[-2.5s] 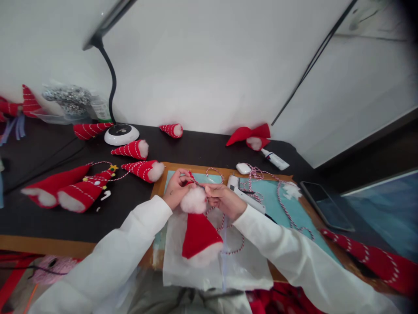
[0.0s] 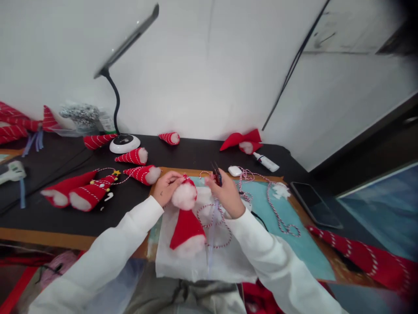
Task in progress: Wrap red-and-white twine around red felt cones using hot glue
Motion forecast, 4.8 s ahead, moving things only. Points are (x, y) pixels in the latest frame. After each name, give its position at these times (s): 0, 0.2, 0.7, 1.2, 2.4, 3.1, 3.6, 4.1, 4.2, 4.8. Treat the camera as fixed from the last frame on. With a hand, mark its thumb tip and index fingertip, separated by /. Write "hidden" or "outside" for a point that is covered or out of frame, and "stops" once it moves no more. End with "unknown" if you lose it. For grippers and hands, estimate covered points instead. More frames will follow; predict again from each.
twine-wrapped red felt cone: (185, 192) (184, 193) (181, 195) (164, 244) (161, 252) (150, 251) (148, 248) (147, 248) (148, 249) (151, 252)
small dark thread snips: (217, 175) (204, 176) (206, 181) (206, 255) (184, 259) (179, 258) (177, 262) (175, 269) (175, 280) (178, 291)
short red-and-white twine piece: hidden hidden (140, 232) hidden hidden (130, 245) stops
left hand: (184, 179)/(181, 179) (183, 184)/(179, 180) (143, 225)/(144, 220) (161, 246)/(166, 237) (166, 231)/(169, 226) (151, 258)/(151, 255) (151, 260)/(154, 251) (143, 260)/(154, 255) (143, 271)/(155, 250) (147, 277)/(149, 278)
right hand: (203, 177)/(208, 182) (194, 186)/(202, 182) (190, 187)/(200, 186) (179, 240)/(179, 244) (170, 251)/(169, 250) (156, 255)/(163, 257) (154, 255)/(162, 262) (154, 262)/(162, 274) (154, 268)/(163, 283) (155, 281)/(168, 300)

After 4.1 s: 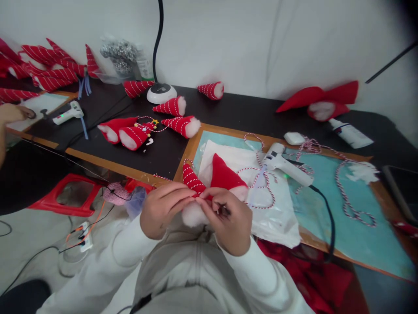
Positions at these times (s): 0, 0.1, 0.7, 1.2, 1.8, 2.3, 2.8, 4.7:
small dark thread snips: (223, 210) (222, 219) (224, 228) (231, 212) (226, 231) (220, 247) (225, 238) (227, 221)
left hand: (189, 196)/(199, 195) (190, 204)/(201, 190) (191, 209)/(193, 211) (197, 212)/(197, 208) (194, 208)/(193, 211) (185, 218)/(190, 214) (187, 217)/(192, 213) (200, 211)/(204, 203)
right hand: (200, 199)/(210, 211) (200, 204)/(210, 217) (199, 214)/(213, 231) (203, 206)/(220, 219) (200, 214)/(211, 231) (198, 220)/(206, 239) (200, 217)/(211, 237) (210, 207)/(215, 222)

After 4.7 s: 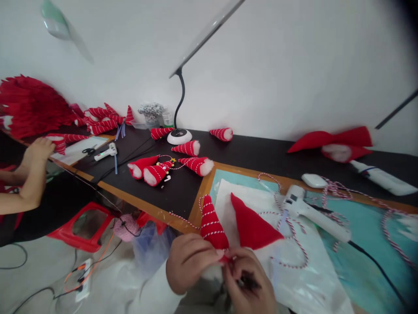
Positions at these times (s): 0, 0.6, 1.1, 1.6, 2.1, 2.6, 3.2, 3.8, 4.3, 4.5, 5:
twine-wrapped red felt cone: (213, 229) (225, 233) (218, 231) (213, 237) (217, 247) (241, 236) (226, 162) (227, 163) (246, 174) (237, 171) (214, 161)
small dark thread snips: (249, 281) (263, 287) (243, 280) (230, 306) (278, 283) (301, 269) (281, 163) (281, 170) stops
left hand: (217, 262)/(221, 252) (230, 260)/(232, 255) (212, 253)/(219, 251) (201, 260)/(205, 247) (188, 249)/(215, 250) (213, 248)/(215, 220) (227, 184)/(212, 167) (225, 183)/(211, 170) (243, 200)/(225, 178) (220, 177)/(222, 165) (206, 170)/(222, 164)
right hand: (228, 258)/(235, 279) (238, 261)/(246, 286) (225, 260)/(233, 280) (219, 278)/(217, 297) (245, 270)/(261, 285) (275, 263)/(282, 268) (277, 167)/(279, 162) (251, 153)/(233, 156) (260, 195)/(242, 176) (266, 168)/(240, 164) (251, 162)/(239, 160)

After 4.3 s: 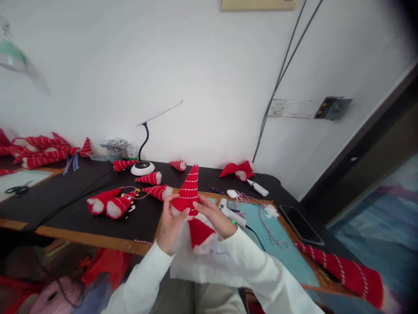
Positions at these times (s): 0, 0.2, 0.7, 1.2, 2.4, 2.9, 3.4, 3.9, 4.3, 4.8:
twine-wrapped red felt cone: (188, 193) (184, 192) (173, 187) (183, 187) (203, 181) (203, 188) (208, 196) (202, 197) (207, 201) (210, 206)
left hand: (187, 208)/(178, 197) (175, 197)/(177, 189) (167, 194)/(178, 190) (173, 191)/(178, 186) (181, 192)/(180, 195) (187, 195)/(186, 199) (188, 202)/(182, 196) (189, 193)/(191, 190) (197, 209)/(196, 201) (202, 219)/(200, 209)
right hand: (192, 202)/(186, 194) (196, 188)/(186, 188) (191, 186)/(187, 185) (195, 191)/(192, 182) (201, 183)/(207, 181) (197, 190)/(201, 186) (205, 198)/(208, 194) (207, 197)/(204, 195) (213, 199)/(207, 199) (206, 211)/(209, 202)

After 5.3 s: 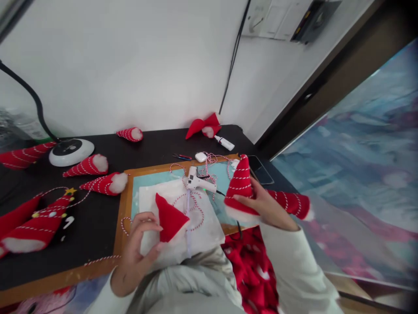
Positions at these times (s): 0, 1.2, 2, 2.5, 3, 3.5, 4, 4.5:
twine-wrapped red felt cone: (241, 190) (228, 187) stops
plain red felt cone: (170, 218) (150, 231) (118, 278) (124, 278) (131, 277) (139, 277) (148, 234) (147, 240)
long red-and-white twine: (193, 209) (184, 203) (164, 213) (162, 276) (180, 239) (160, 218) (161, 210) (168, 212)
left hand: (159, 240)/(159, 231) (155, 222)/(149, 226) (122, 245)/(131, 248) unknown
right hand: (231, 194)/(233, 177) (180, 226)/(179, 216) (147, 248)/(144, 251) (162, 288)/(158, 294) (178, 265)/(169, 281) (159, 222)/(158, 228) (165, 211)/(160, 216) (169, 209)/(166, 210)

